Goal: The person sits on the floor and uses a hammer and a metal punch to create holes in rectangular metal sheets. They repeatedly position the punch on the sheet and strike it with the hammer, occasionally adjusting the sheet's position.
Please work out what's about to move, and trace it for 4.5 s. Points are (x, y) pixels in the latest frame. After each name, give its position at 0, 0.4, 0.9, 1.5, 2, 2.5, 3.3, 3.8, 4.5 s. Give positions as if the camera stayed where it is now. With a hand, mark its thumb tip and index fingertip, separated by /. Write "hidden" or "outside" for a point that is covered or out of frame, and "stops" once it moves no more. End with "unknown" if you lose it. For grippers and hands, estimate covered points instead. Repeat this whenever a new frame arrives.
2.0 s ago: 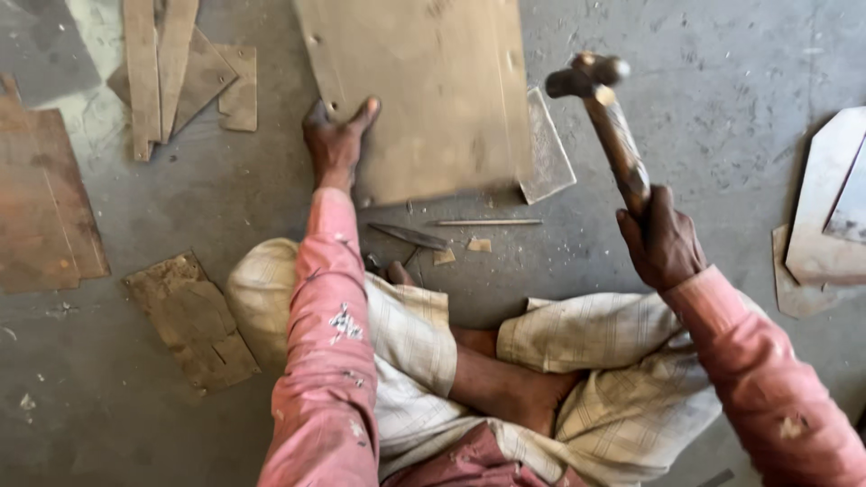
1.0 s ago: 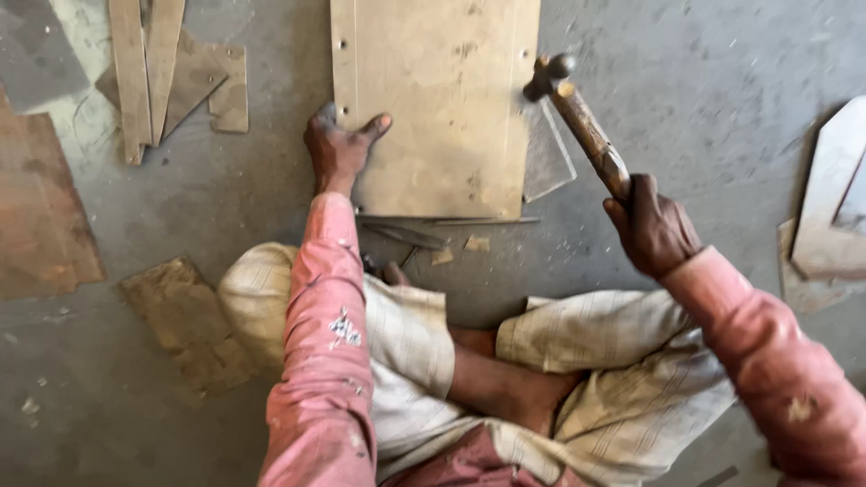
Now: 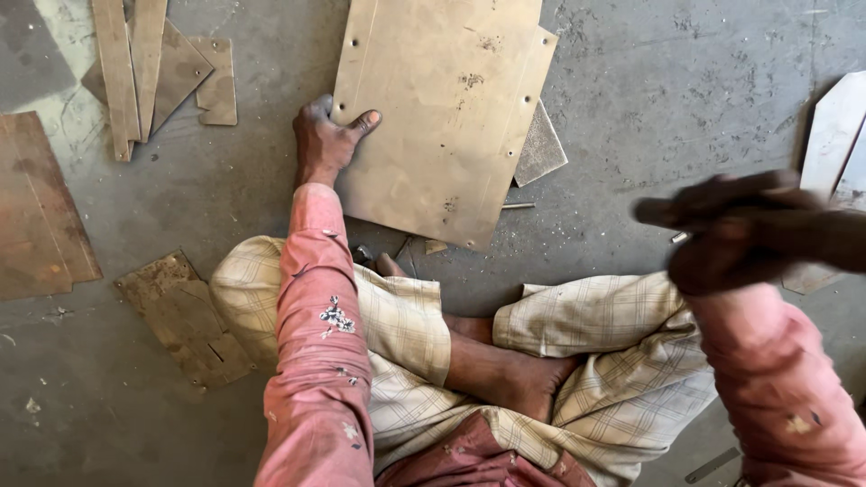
ball-peen hammer: (792, 233) (747, 165) (571, 134) (661, 122) (613, 96) (639, 110) (682, 123) (671, 133) (805, 167)
notched metal sheet with punched holes: (440, 106) (438, 97) (437, 112) (425, 126) (423, 126) (422, 119) (436, 33) (457, 20) (380, 48)
left hand: (379, 114)/(348, 110) (382, 116)/(343, 114) (380, 109)/(338, 107) (359, 107)/(320, 127) (364, 105)/(314, 114) (364, 105)/(314, 116) (419, 113)/(408, 94) (351, 39)/(313, 67) (311, 80)/(276, 91)
right hand: (638, 198)/(654, 188) (663, 203)/(685, 169) (601, 201)/(624, 189) (653, 208)/(680, 198) (627, 179)/(647, 170) (626, 183)/(653, 169) (653, 177)/(657, 185) (650, 178)/(650, 186) (693, 218)/(703, 212)

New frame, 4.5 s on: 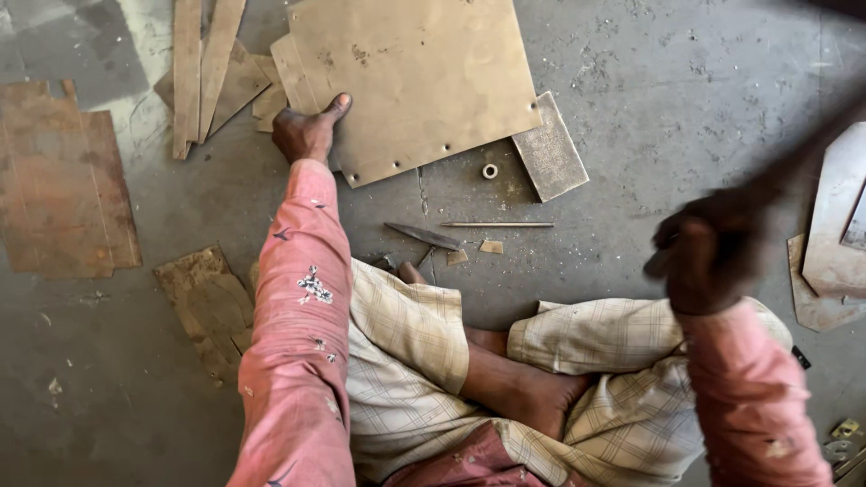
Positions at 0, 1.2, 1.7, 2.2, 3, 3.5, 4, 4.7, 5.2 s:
ball-peen hammer: (785, 169) (603, 139) (795, 232) (773, 231) (627, 149) (560, 153) (562, 147) (682, 127) (661, 126)
notched metal sheet with punched holes: (406, 74) (411, 80) (483, 64) (481, 65) (503, 56) (508, 46) (506, 46) (501, 48) (503, 55)
left hand: (344, 98)/(312, 107) (350, 97)/(321, 100) (418, 74)/(388, 90) (419, 69)/(389, 87) (441, 64)/(415, 75) (450, 65)/(415, 82) (450, 60)/(416, 75) (451, 51)/(425, 62) (454, 53)/(428, 67)
right hand: (687, 219)/(697, 214) (609, 202)/(631, 195) (664, 234)/(680, 228) (658, 212)/(654, 215) (618, 224)/(640, 213) (586, 216)/(603, 211) (585, 207)/(604, 196) (643, 215)/(656, 209) (612, 218)/(623, 209)

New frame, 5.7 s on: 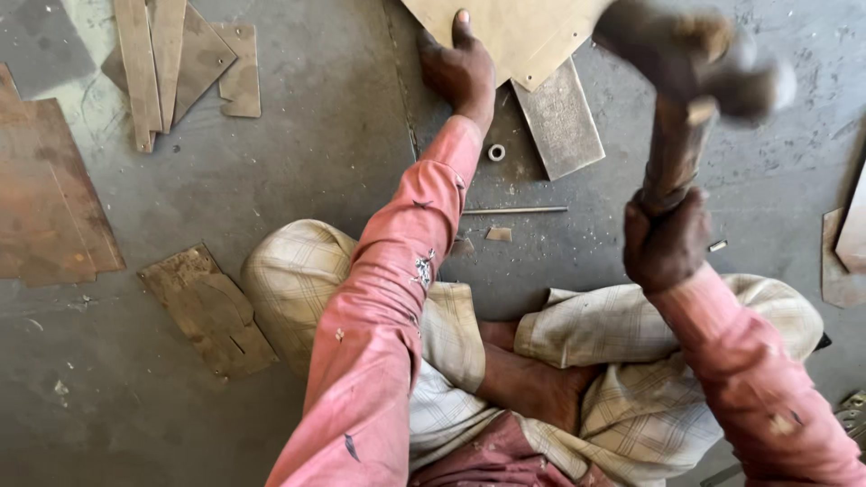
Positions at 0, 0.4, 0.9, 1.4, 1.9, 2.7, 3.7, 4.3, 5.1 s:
ball-peen hammer: (677, 149) (585, 135) (648, 192) (655, 238) (664, 283) (589, 313) stops
notched metal sheet with punched holes: (514, 20) (520, 12) outside (203, 23) (72, 146) hidden hidden outside outside
rectangular metal sheet with scribed lines: hidden hidden hidden hidden hidden outside outside (865, 134) (491, 53)
rectangular steel anvil block: (558, 119) (558, 119) (558, 119) (558, 119) (558, 119) (558, 119) (558, 119) (547, 122) (535, 164)
left hand: (466, 25)/(432, 39) (469, 25)/(431, 42) (416, 8)/(419, 21) (84, 183)/(111, 168) (92, 184)/(115, 177) (418, 180)/(406, 171) (417, 184)/(406, 181) (563, 197)/(567, 91) (371, 211)/(373, 203)
right hand: (627, 210)/(657, 195) (618, 201)/(643, 188) (639, 235)/(633, 244) (641, 258)/(631, 264) (646, 295)/(643, 303) outside outside (850, 167)/(825, 155) (602, 112)/(578, 98)

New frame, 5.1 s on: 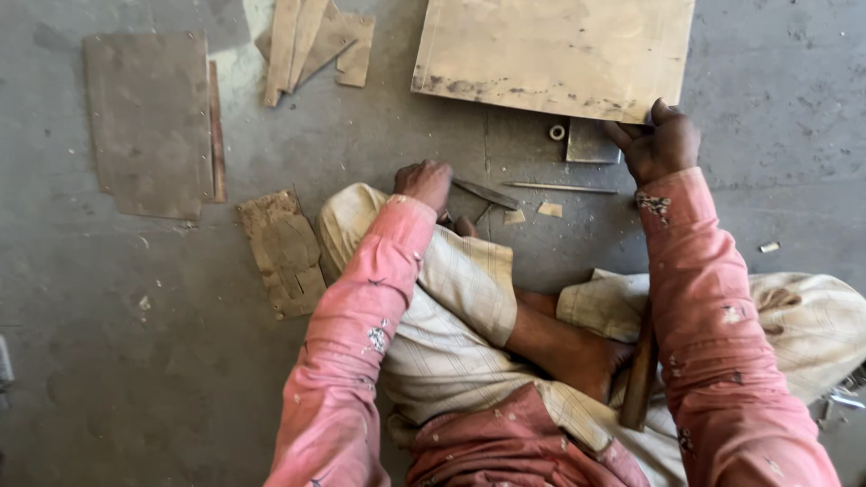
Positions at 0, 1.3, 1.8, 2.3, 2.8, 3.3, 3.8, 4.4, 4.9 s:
ball-peen hammer: (641, 365) (661, 299) (670, 294) (830, 202) (719, 166) (700, 156) outside outside (696, 165)
rectangular metal sheet with scribed lines: (555, 41) (537, 30) stops
short steel chisel punch: (444, 218) (593, 83) (599, 85) (598, 92) (593, 101) (591, 102) (594, 100) (599, 95) (568, 76)
left hand: (439, 194)/(441, 188) (603, 98)/(608, 74) (605, 108)/(610, 79) (607, 107)/(603, 89) (603, 111)/(601, 98) (604, 114)/(603, 97) (602, 113)/(600, 99) (599, 107)/(609, 92) (581, 82)/(579, 81)
right hand: (659, 109)/(637, 99) (647, 324)/(666, 297) (674, 290)/(647, 285) (731, 281)/(747, 272) (767, 251)/(788, 243) (705, 227)/(734, 212) (844, 263)/(860, 256) (776, 216)/(811, 212) (700, 231)/(724, 229)

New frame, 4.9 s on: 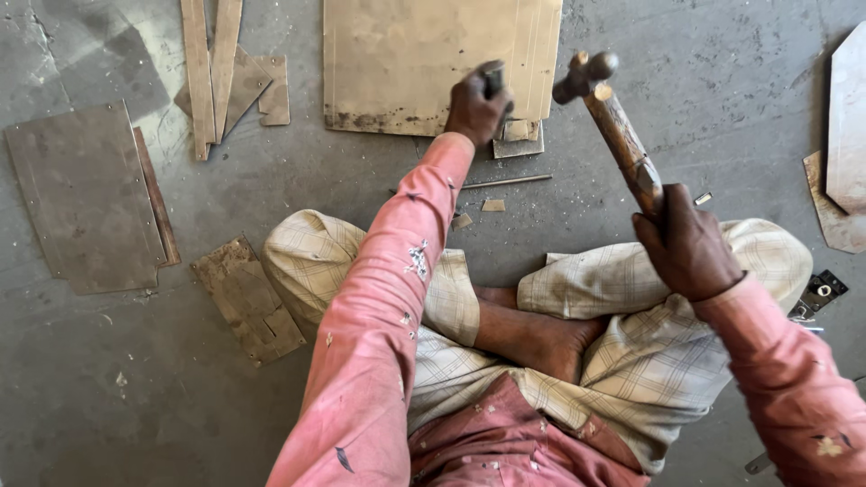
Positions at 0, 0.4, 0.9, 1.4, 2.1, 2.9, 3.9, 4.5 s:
ball-peen hammer: (626, 152) (638, 222) (661, 211) (576, 130) (558, 125) (576, 126) (640, 258) (640, 258)
rectangular metal sheet with scribed lines: (440, 47) (440, 47) (440, 47) (433, 58) (429, 72) (427, 77) (460, 66) (633, 39)
short steel chisel punch: (492, 81) (529, 133) (504, 212) (491, 241) stops
left hand: (507, 84)/(505, 83) (515, 118)/(504, 123) (512, 202)/(476, 190) (469, 134)/(448, 126) (471, 132)/(450, 124) (467, 135)/(454, 131) (416, 116)/(413, 92) (460, 111)/(461, 98)
right hand: (639, 218)/(660, 212) (634, 265)/(638, 256) (635, 246)/(635, 247) (624, 187)/(644, 168) (620, 175)/(642, 160) (637, 170)/(659, 153) (687, 193)/(703, 205) (657, 101)/(648, 93)

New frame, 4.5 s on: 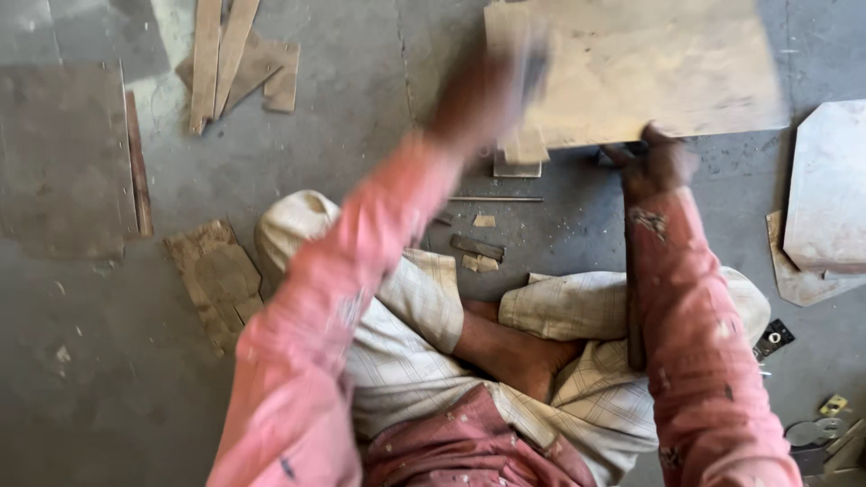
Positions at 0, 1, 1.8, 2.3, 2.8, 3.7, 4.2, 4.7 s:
ball-peen hammer: (633, 277) (641, 270) (635, 207) (768, 177) (731, 160) (627, 137) (618, 132) (602, 288)
rectangular metal sheet with scribed lines: (636, 61) (617, 56) stops
short steel chisel punch: (476, 248) (522, 82) (520, 95) (525, 100) (529, 105) (530, 104) (537, 95) (513, 185)
left hand: (467, 112)/(469, 99) (536, 91)/(536, 62) (535, 106)/(530, 82) (536, 114)/(530, 96) (537, 117)/(532, 101) (545, 110)/(536, 93) (544, 106)/(535, 89) (523, 83)/(505, 113)
right hand: (648, 125)/(640, 117) (629, 275)/(609, 270) (619, 273)/(621, 255) (706, 221)/(714, 217) (699, 199)/(711, 182) (634, 211)/(652, 202) (626, 196)/(634, 196) (600, 291)/(615, 308)

